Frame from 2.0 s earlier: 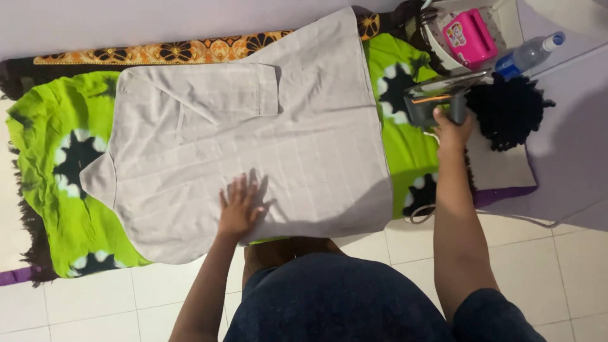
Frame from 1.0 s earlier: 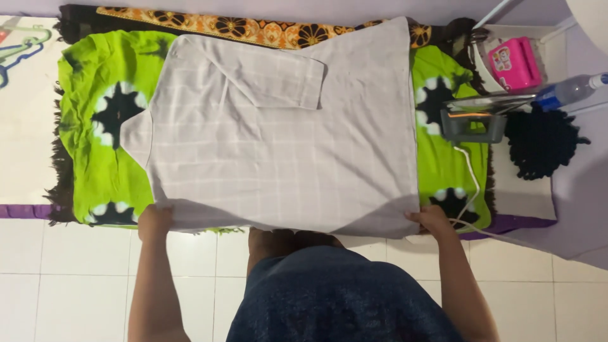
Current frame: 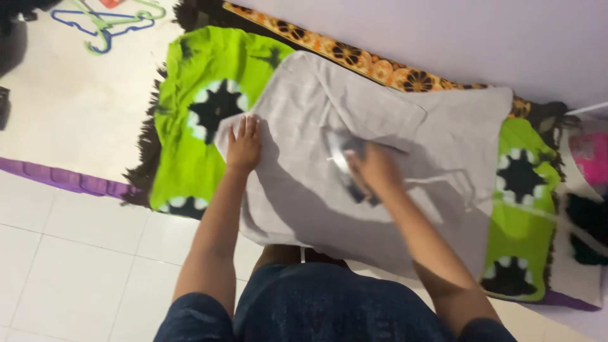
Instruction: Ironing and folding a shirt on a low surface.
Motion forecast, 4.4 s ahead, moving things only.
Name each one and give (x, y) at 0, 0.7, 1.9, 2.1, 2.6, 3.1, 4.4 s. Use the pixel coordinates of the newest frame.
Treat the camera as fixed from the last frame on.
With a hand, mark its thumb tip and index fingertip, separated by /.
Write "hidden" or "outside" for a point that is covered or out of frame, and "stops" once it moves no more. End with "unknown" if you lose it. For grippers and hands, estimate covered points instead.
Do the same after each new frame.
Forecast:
grey clothes iron: (349, 166) (296, 120) (344, 131) (337, 134) (408, 145) (484, 132) (502, 152)
left hand: (259, 141)/(258, 119) (255, 131)/(253, 113) (271, 119)/(262, 95) (281, 110)/(278, 86) (281, 106)/(278, 83) (281, 104)/(277, 80) (343, 138)/(341, 116)
right hand: (351, 153)/(369, 154) (296, 110)/(314, 112) (342, 113)/(359, 119) (339, 123)/(358, 127) (406, 127)/(419, 138) (485, 119)/(498, 134) (501, 139)/(507, 152)

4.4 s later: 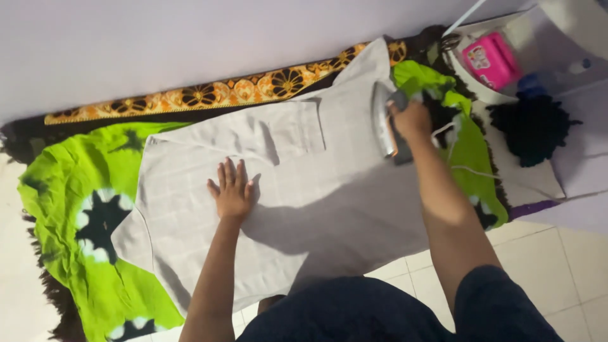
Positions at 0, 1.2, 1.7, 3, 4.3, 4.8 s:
light grey long-sleeved shirt: (280, 195) (280, 195) (280, 195) (280, 195) (280, 195) (298, 208)
grey clothes iron: (391, 122) (308, 232) (279, 234) (353, 190) (418, 171) (426, 132)
left hand: (251, 182)/(238, 162) (187, 269)/(165, 255) (178, 279)/(154, 264) (203, 250)/(182, 234) (262, 242)/(250, 226) (207, 274)/(204, 264)
right hand: (386, 108)/(399, 115) (305, 237)/(316, 224) (266, 250)/(277, 230) (346, 183)/(362, 185) (408, 158)/(424, 154) (437, 149)/(443, 145)

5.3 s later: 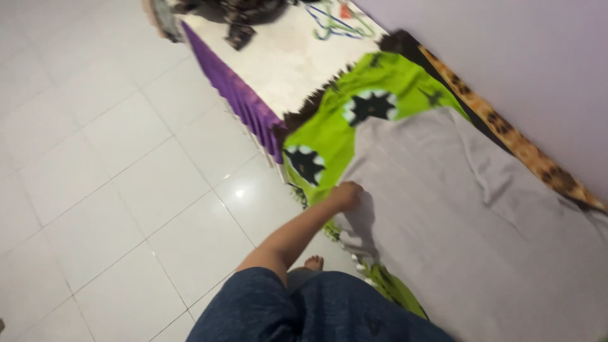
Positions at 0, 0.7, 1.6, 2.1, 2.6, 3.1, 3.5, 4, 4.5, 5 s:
light grey long-sleeved shirt: (470, 228) (479, 235) (477, 190) (471, 216) (478, 228) (474, 255) (474, 221) (469, 202) (486, 201) (495, 198)
left hand: (359, 201)/(363, 193) (346, 193)/(342, 182) (348, 184)/(339, 186) (352, 198)/(347, 200) (358, 209)/(353, 211) (347, 209)/(348, 212) (383, 150)/(391, 157) (427, 121)/(430, 129) (427, 112)/(431, 111) (382, 155)/(395, 147)

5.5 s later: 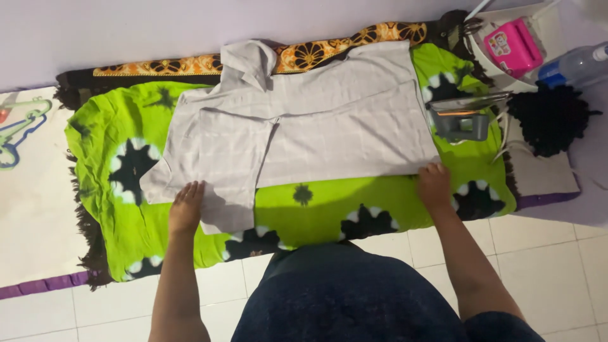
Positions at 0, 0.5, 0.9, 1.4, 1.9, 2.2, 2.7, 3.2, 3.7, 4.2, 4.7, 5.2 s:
light grey long-sleeved shirt: (293, 138) (294, 149) (285, 146) (280, 145) (287, 152) (282, 151) (282, 151) (286, 152) (286, 152) (287, 142) (286, 143) (292, 150)
left hand: (194, 199)/(200, 182) (206, 203)/(197, 186) (215, 164)/(223, 169) (232, 155)/(245, 153) (187, 162)/(210, 166) (201, 173)/(206, 168) (195, 185)/(186, 183) (288, 174)/(273, 149) (288, 175)/(276, 149) (229, 108)/(217, 83) (215, 82)/(212, 79) (215, 150)/(217, 151)
right hand: (420, 177)/(422, 176) (345, 199)/(345, 198) (232, 199)/(232, 201) (280, 128)/(284, 105) (360, 160)/(361, 133) (369, 138)/(367, 112) (374, 147)/(376, 124) (299, 166)/(305, 139) (299, 169)/(307, 143) (344, 90)/(343, 72) (368, 63)/(367, 62) (391, 144)/(386, 140)

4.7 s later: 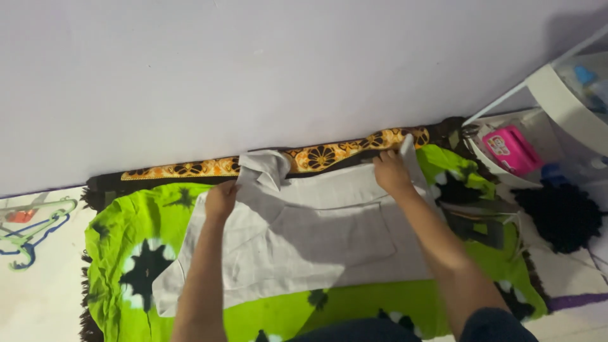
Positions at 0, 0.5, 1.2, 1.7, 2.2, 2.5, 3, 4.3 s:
light grey long-sleeved shirt: (306, 242) (312, 251) (310, 252) (316, 251) (314, 252) (312, 250) (307, 253) (312, 266)
left hand: (239, 186)/(236, 183) (237, 254)/(239, 255) (236, 278)/(240, 274) (213, 255)/(194, 247) (210, 275)/(187, 259) (210, 284)/(189, 267) (219, 257)/(207, 237) (221, 318)/(224, 305)
right hand: (378, 166)/(378, 164) (409, 242)/(403, 238) (417, 275)/(412, 272) (368, 240)/(375, 220) (421, 266)/(405, 246) (417, 267)/(400, 247) (356, 240)/(365, 216) (352, 290)/(352, 286)

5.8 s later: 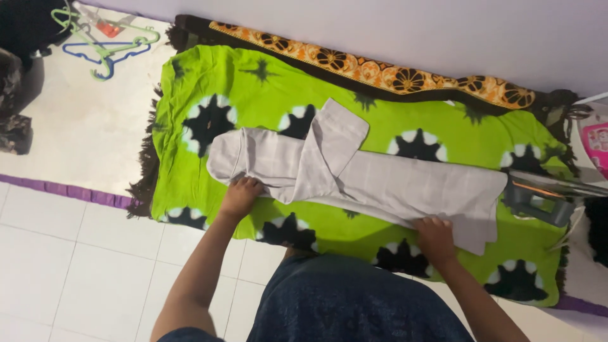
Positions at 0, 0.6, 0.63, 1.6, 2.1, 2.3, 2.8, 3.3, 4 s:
light grey long-sleeved shirt: (359, 185) (349, 183) (349, 183) (377, 190) (377, 190) (376, 189) (369, 189) (359, 184) (376, 188)
left hand: (254, 194)/(261, 186) (287, 163)/(273, 136) (286, 162)/(273, 136) (411, 216)/(413, 212) (412, 199)/(410, 192) (412, 204)/(416, 188) (353, 187)/(356, 180) (269, 195)/(285, 173) (291, 171)/(301, 166)
right hand: (420, 231)/(417, 227) (410, 181)/(444, 162) (411, 182)/(445, 163) (496, 263)/(488, 249) (476, 226)/(481, 212) (455, 209)/(473, 190) (406, 160)/(411, 153) (315, 131)/(331, 122) (438, 192)/(433, 186)

